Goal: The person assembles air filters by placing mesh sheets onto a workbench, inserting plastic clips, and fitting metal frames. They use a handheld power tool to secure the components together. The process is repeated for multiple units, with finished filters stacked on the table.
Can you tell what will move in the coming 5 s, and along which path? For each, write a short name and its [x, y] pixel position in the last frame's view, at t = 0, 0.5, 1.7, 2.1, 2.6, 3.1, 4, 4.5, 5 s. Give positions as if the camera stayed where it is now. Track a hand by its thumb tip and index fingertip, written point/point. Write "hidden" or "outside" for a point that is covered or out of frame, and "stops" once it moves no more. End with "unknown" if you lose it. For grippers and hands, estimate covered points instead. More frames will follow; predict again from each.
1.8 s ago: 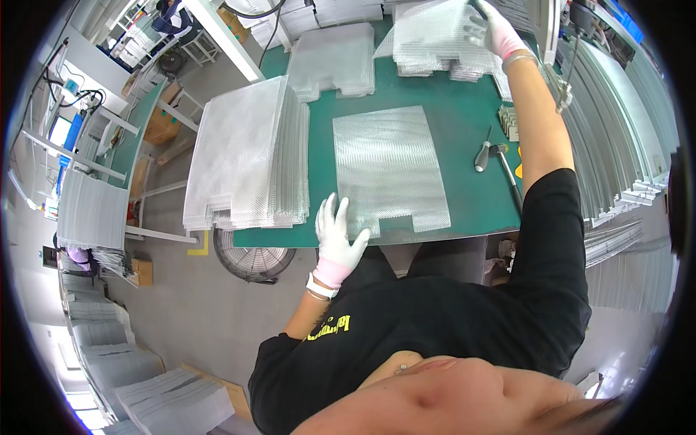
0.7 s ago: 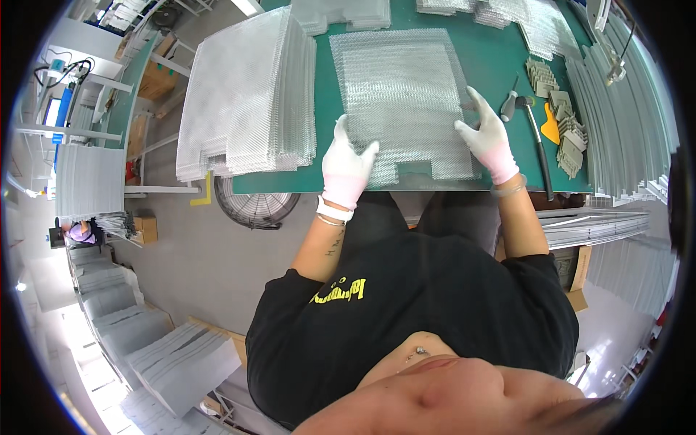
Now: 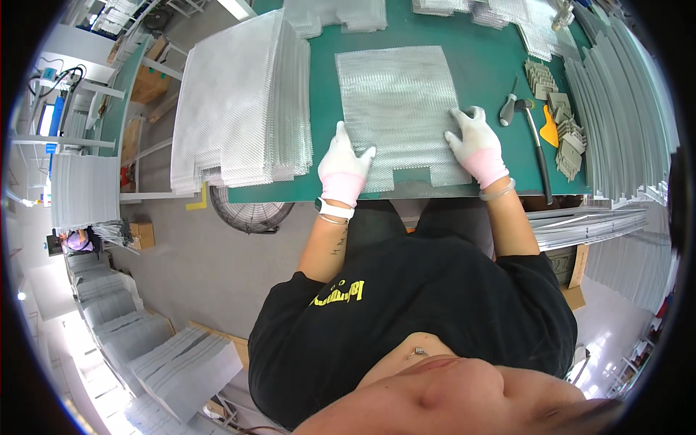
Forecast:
notched fine grey mesh sheet: [335, 13] [335, 13] outside outside [391, 87] [401, 111] stops
left hand: [374, 150]/[339, 123] [376, 150]/[369, 124] [380, 148]/[372, 124] [380, 145]/[370, 120] [368, 158]/[335, 127] [369, 153]/[341, 126] [363, 158]/[347, 127] [362, 163]/[338, 129] [378, 175]/[363, 135]
right hand: [451, 134]/[456, 112] [350, 7]/outside outside outside [470, 152]/[475, 123] [456, 156]/[461, 129] [496, 98]/[497, 95] [533, 30]/[542, 33] [543, 4]/[564, 21]

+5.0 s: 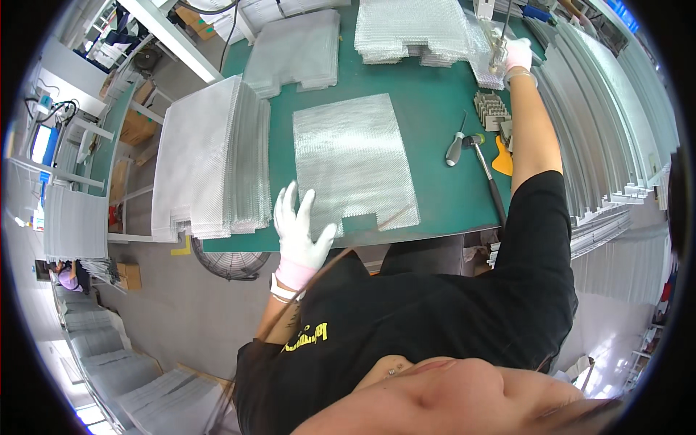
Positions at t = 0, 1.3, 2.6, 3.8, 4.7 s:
notched shiny metal mesh sheet: [489, 49] [348, 165] [358, 180] [358, 180] [361, 199]
grey-green plastic clip: [526, 188] [526, 188] [527, 187] [370, 264] [369, 261]
left hand: [329, 226]/[311, 191] [335, 199]/[312, 171] [337, 248]/[324, 222] [356, 259]/[365, 257] [356, 262]/[362, 254]
right hand: [494, 31]/[518, 44] [407, 189]/[417, 152] [526, 183]/[532, 173] [384, 264]/[380, 259] [384, 256]/[381, 258]

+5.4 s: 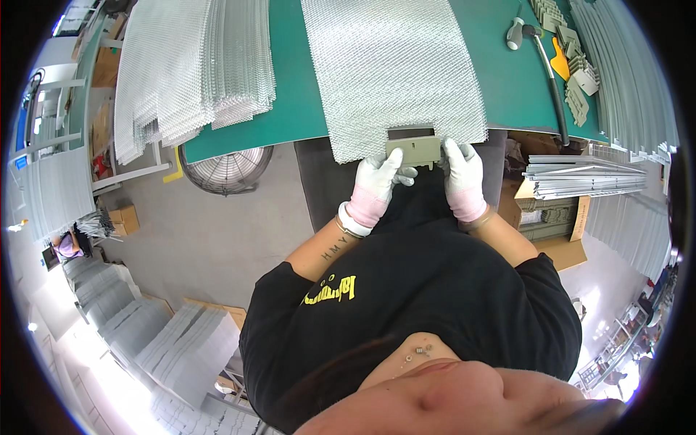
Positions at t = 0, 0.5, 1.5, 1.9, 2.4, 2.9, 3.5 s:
notched shiny metal mesh sheet: [394, 71] [397, 59] [402, 44] [404, 57] stops
grey-green plastic clip: [414, 151] [431, 145] [435, 131] stops
left hand: [397, 151]/[410, 152] [429, 112]/[444, 70] [445, 122]/[462, 88] [190, 169]/[172, 138] [177, 149]/[161, 124] [160, 162]/[147, 143] [156, 171]/[143, 152]
right hand: [447, 139]/[440, 146] [446, 140]/[427, 138] [433, 190]/[428, 186] [588, 239]/[617, 190] [568, 269]/[608, 228] [488, 250]/[494, 218] [522, 253]/[518, 226]

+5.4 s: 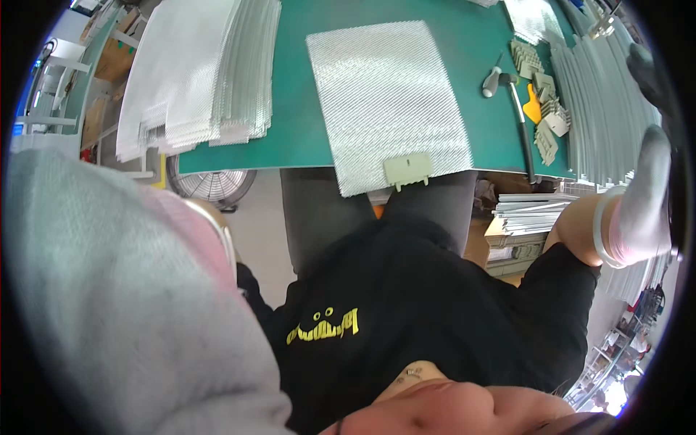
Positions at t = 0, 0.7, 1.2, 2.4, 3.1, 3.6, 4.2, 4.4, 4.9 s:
round black wire floor fan: [212, 176] [212, 176] [212, 176] [216, 165] [233, 165] [231, 166] [247, 176] [241, 192] [233, 194]

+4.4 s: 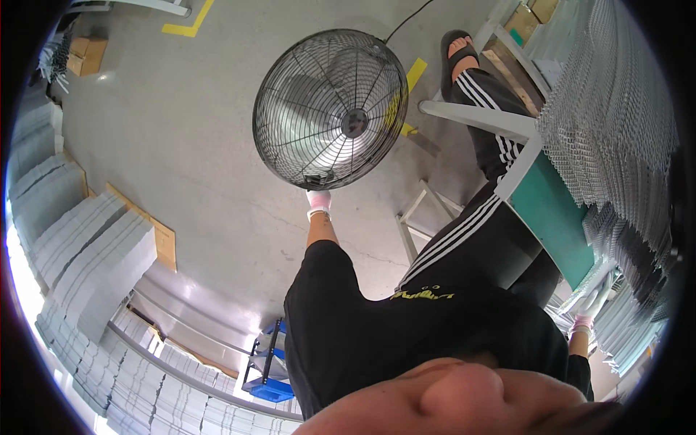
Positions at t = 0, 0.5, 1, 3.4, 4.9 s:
round black wire floor fan: [331, 110] [343, 130] stops
left hand: [323, 180]/[319, 171] [330, 201]/[328, 202] outside unknown
right hand: [597, 288]/[611, 272] [600, 281]/[612, 266] [588, 272]/[605, 262] unknown

